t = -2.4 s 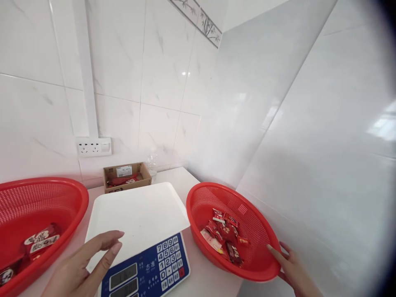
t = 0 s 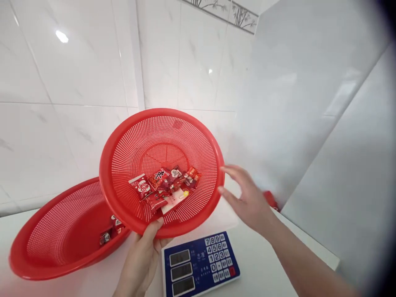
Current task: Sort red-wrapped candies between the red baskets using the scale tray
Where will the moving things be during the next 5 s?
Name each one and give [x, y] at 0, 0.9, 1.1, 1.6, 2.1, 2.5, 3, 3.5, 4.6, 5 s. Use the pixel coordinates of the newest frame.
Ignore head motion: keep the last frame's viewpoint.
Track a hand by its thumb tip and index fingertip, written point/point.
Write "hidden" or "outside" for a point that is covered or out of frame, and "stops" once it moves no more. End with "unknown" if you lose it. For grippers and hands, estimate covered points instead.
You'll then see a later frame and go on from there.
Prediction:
red plastic mesh basket: [161, 172] [137, 171] [124, 170] [173, 173] [255, 166] [255, 186] [255, 192] [259, 199] stops
flat red and cream packet: [175, 200] [219, 162] [204, 191] [200, 202] [195, 214] stops
left hand: [165, 216]/[158, 203] [149, 209]/[142, 195] [147, 207]/[135, 191] [173, 219]/[167, 202] [175, 221]/[158, 195] [176, 220]/[158, 195] [174, 218]/[158, 195] [175, 221]/[160, 196] [186, 250]/[189, 224] [185, 250]/[186, 223]
right hand: [219, 185]/[218, 167] [216, 165]/[214, 161] [207, 194]/[203, 194] [220, 200]/[206, 199] [260, 191]/[260, 190] [251, 202]/[248, 200] [251, 212]/[253, 213] [252, 205]/[251, 206] [243, 192]/[241, 192] [222, 189]/[218, 180]

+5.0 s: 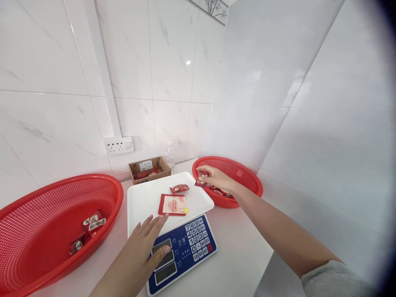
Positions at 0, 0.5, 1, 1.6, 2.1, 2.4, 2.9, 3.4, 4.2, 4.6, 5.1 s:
dark red candy packet: [201, 182] [194, 197] stops
dark red candy packet: hidden hidden hidden [223, 171] [165, 214] [152, 207] [164, 195] [162, 197] [185, 203] [193, 185] [191, 186]
large red snack packet: hidden hidden hidden hidden [159, 239] [140, 228] [158, 208] [159, 207] [167, 207] [158, 201] [170, 205]
small orange-red candy: hidden hidden hidden hidden hidden hidden [199, 203] [194, 210] stops

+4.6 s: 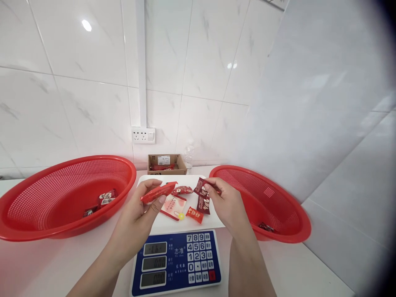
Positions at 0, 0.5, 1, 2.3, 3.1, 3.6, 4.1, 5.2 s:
flat red and cream packet: [173, 207] [173, 207] [173, 207] [171, 191] [166, 192] [166, 192] [159, 193] [158, 194]
dark red candy packet: [204, 187] [201, 189] [200, 189] [199, 188] [180, 202] [170, 233] [179, 211] [198, 211]
large red snack packet: [158, 192] [173, 202] [173, 222] [176, 211] [173, 216] [165, 215] [175, 197] [179, 201]
left hand: [162, 192]/[161, 184] [168, 206]/[177, 202] [163, 221]/[177, 218] [176, 214]/[173, 198] [167, 210]/[168, 205] [161, 208]/[168, 201] [165, 206]/[162, 195] [185, 224]/[187, 206]
right hand: [208, 184]/[202, 183] [205, 184]/[199, 183] [205, 185]/[199, 184] [204, 184]/[198, 183] [185, 193]/[181, 197] [169, 215]/[168, 221] [180, 197]/[182, 205] [197, 197]/[198, 206]

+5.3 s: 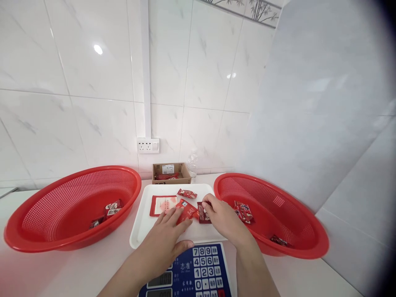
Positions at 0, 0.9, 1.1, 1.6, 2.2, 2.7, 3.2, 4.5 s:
flat red and cream packet: [163, 205] [163, 205] [163, 205] [163, 205] [156, 198] stops
dark red candy packet: hidden hidden hidden [196, 200] hidden hidden hidden [210, 206]
dark red candy packet: [204, 212] [201, 200] [178, 215] [169, 206] stops
large red snack packet: [185, 210] [183, 219] [181, 219] [178, 220] stops
left hand: [193, 241]/[193, 219] [189, 229]/[186, 209] [184, 218]/[185, 220] [168, 210]/[167, 217] [163, 209]/[165, 213] [165, 208]/[166, 210] [166, 207]/[168, 207] [167, 208]/[168, 210]
right hand: [206, 201]/[205, 209] [204, 189]/[202, 194] [185, 203]/[183, 205] [200, 206]/[192, 207] [188, 204]/[185, 196] [188, 205]/[185, 200] [189, 197]/[186, 192] [179, 206]/[179, 196]

